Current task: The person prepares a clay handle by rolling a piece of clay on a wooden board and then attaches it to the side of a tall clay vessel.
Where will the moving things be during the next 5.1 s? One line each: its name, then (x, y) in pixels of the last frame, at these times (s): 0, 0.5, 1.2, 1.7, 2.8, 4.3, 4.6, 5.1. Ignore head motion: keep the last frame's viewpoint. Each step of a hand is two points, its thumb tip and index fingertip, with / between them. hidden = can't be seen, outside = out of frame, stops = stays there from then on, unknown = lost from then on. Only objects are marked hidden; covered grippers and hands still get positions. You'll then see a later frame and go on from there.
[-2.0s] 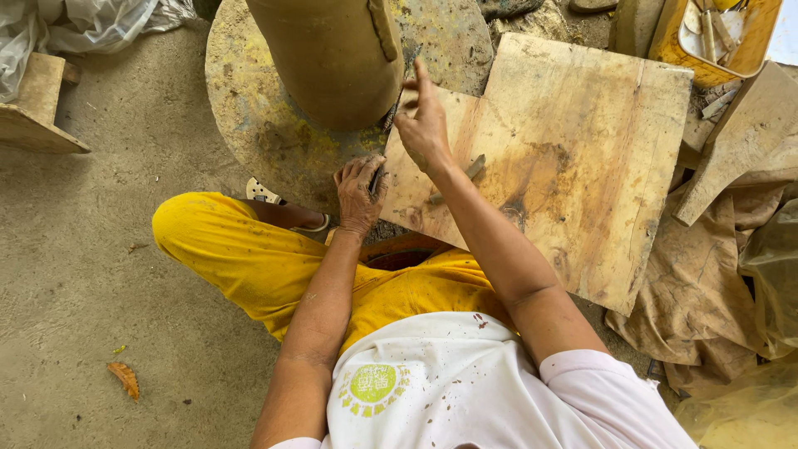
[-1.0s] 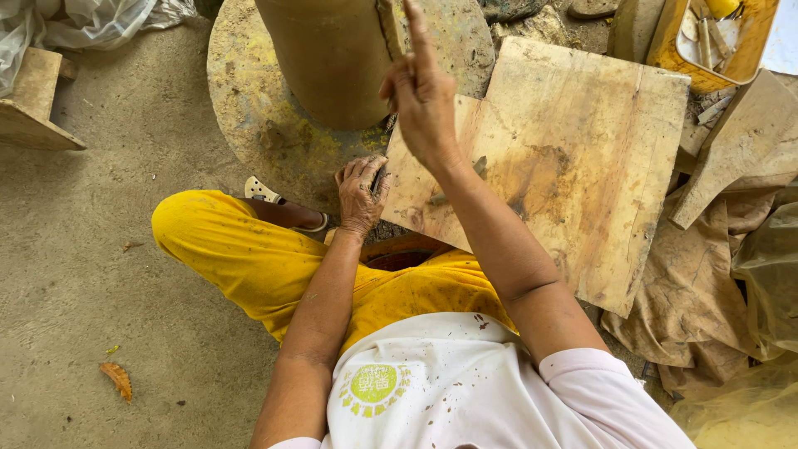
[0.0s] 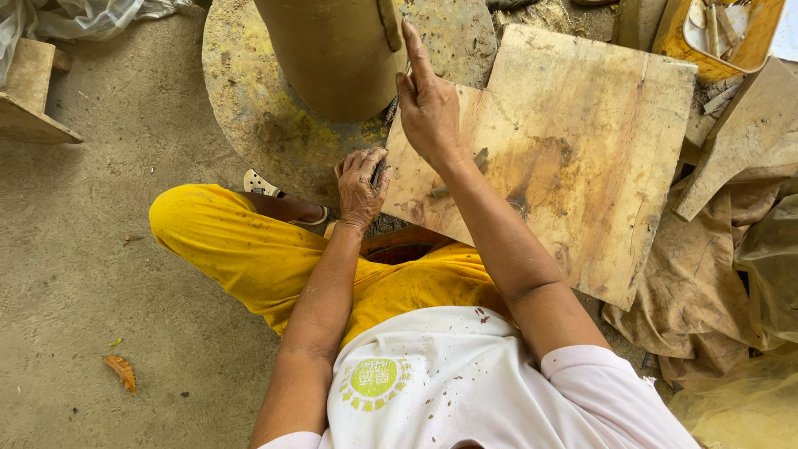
rolled clay coil: (471, 168) (471, 168) (471, 168) (471, 168) (533, 178) (533, 185) (521, 159) (517, 168)
small lump of clay: (378, 172) (379, 175) (377, 175) (428, 188) (278, 122) hidden hidden (249, 125)
left hand: (387, 171)/(383, 154) (386, 174)/(383, 155) (386, 172)/(382, 155) (437, 192)/(441, 172) (288, 116)/(268, 99) (300, 119)/(276, 96) (291, 120)/(280, 94) (264, 119)/(246, 97)
right hand: (405, 79)/(416, 31) (381, 102)/(409, 52) (448, 105)/(441, 101) (449, 171)/(442, 137) (542, 181)/(536, 166) (498, 238)/(512, 193) (491, 186)/(511, 143) (510, 192)/(532, 152)

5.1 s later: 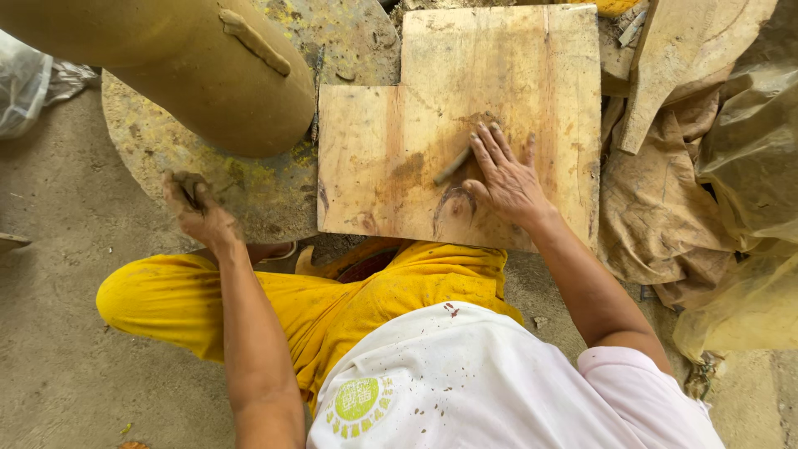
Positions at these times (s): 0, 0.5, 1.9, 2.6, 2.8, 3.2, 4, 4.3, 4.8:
rolled clay coil: (464, 155) (474, 147) (474, 147) (478, 154) (494, 153) (570, 173) (575, 146) (545, 142) (517, 130)
notched wooden board: (474, 131) (474, 131) (474, 131) (485, 131) (483, 139) (494, 155) (544, 108) (550, 117) (550, 117)
tall clay vessel: (181, 52) (181, 52) (181, 52) (181, 52) (181, 52) (181, 52) (181, 52) (181, 52) (248, 94)
round pottery wheel: (253, 102) (253, 102) (253, 102) (253, 102) (253, 102) (253, 102) (253, 102) (253, 102) (273, 106)
small lump of clay: (191, 190) (394, 219) hidden hidden hidden hidden hidden hidden hidden
left hand: (203, 179)/(179, 164) (368, 208)/(389, 187) (356, 209)/(355, 196) (361, 226)/(329, 199) (348, 216)/(316, 199) (348, 226)/(348, 207) (422, 169)/(411, 145) (372, 184)/(371, 172) (317, 199)/(271, 179)
right hand: (463, 181)/(476, 134) (406, 234)/(386, 198) unknown

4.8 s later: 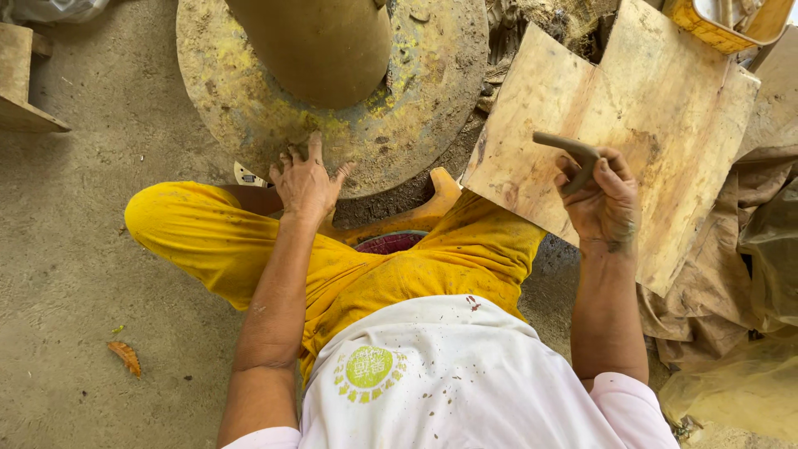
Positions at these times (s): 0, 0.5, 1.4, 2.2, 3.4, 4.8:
rolled clay coil: (581, 151) (474, 164) (406, 187) (421, 142) outside hidden
tall clay vessel: (318, 44) (319, 39) (312, 44) (324, 35) (287, 44) (287, 44)
round pottery wheel: (333, 62) (336, 61) (322, 75) (332, 60) (321, 59) (321, 59)
left hand: (353, 168)/(313, 136) (386, 182)/(350, 135) (385, 182)/(382, 154) (376, 201)/(355, 167) (343, 129)/(306, 113) (342, 131)/(305, 113)
right hand: (602, 164)/(601, 156) (497, 172)/(490, 161) (426, 210)/(409, 181) (430, 136)/(417, 123) (347, 23)/outside outside/(341, 13)

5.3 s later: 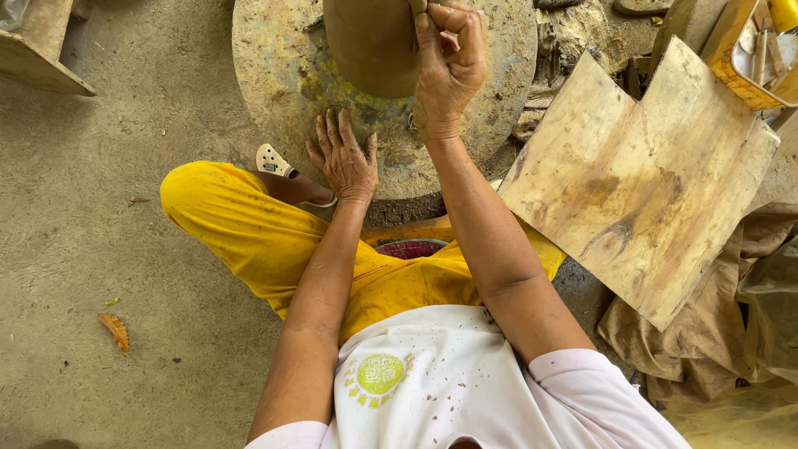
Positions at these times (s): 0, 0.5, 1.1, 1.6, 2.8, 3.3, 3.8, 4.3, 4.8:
rolled clay coil: (419, 7) (417, 15) (417, 18) (415, 24) (419, 32) (419, 32) (420, 34) (420, 30) (420, 27)
right hand: (422, 18)/(424, 21) (421, 22)/(427, 25) (414, 36)/(421, 37) (412, 49)/(422, 50) (415, 62)/(424, 63) (412, 62)/(423, 60) (411, 61)/(423, 62) (414, 54)/(425, 51) (416, 44)/(428, 47)

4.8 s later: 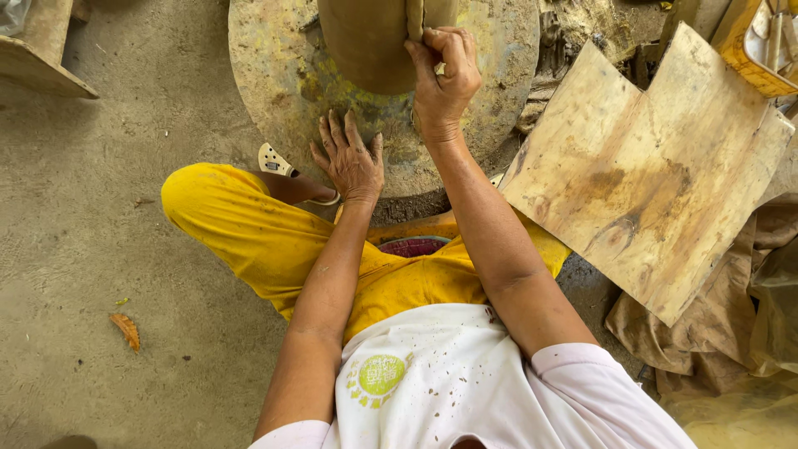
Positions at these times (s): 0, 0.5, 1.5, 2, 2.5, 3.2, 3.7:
left hand: (378, 131)/(347, 108) (392, 140)/(371, 115) (342, 130)/(316, 110) stops
right hand: (410, 34)/(423, 37) (429, 30)/(442, 22) (440, 63)/(446, 37) (394, 99)/(443, 34) (400, 101)/(448, 43) (401, 77)/(448, 9) (386, 49)/outside

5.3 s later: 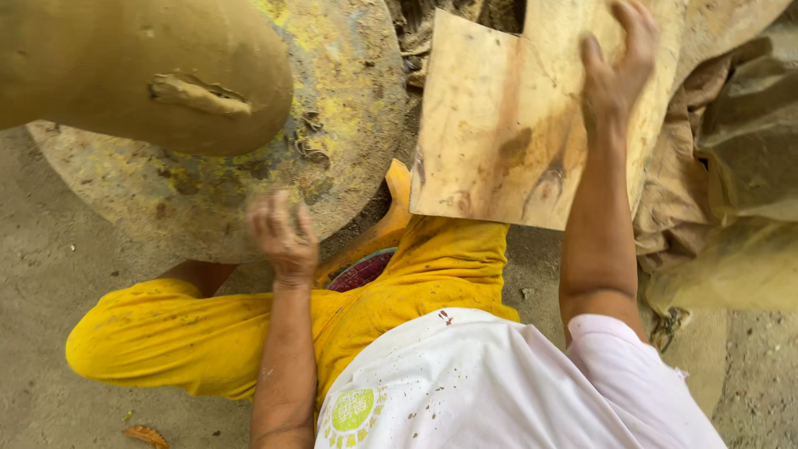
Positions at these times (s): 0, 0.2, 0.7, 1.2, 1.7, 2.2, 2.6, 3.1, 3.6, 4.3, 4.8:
rolled clay coil: (199, 95) (199, 95) (199, 95) (199, 95) (199, 95) (199, 95) (199, 95) (208, 73) (225, 44) (221, 8) (230, 20)
notched wooden board: (542, 106) (541, 110) (608, 193) (724, 281) hidden hidden hidden hidden hidden hidden hidden
tall clay vessel: (131, 62) (131, 62) (131, 62) (131, 62) (143, 58) (148, 69) (157, 88) (185, 94) (179, 98) (154, 94) (154, 94)
round pottery wheel: (218, 97) (218, 97) (218, 97) (218, 97) (221, 85) (229, 87) (203, 99) (216, 103) (201, 106) (170, 109) (170, 109)
left hand: (302, 201)/(284, 185) (411, 203)/(399, 167) (448, 216)/(459, 180) (399, 218)/(389, 183) (252, 174)/(198, 164) (260, 175)/(209, 163) (247, 179)/(197, 166) (201, 178)/(164, 178) (207, 179)/(174, 180) (215, 178)/(183, 179) (218, 178)/(188, 178)
right hand: (585, 40)/(615, 6) (621, 194)/(692, 214) (627, 332)/(654, 292) (747, 353)/(763, 348) (538, 109)/(536, 96) (529, 103)/(533, 98) (507, 13)/(501, 9) (179, 60)/(158, 50) (192, 10)/(204, 12) (206, 28)/(207, 25) (215, 9)/(218, 17)

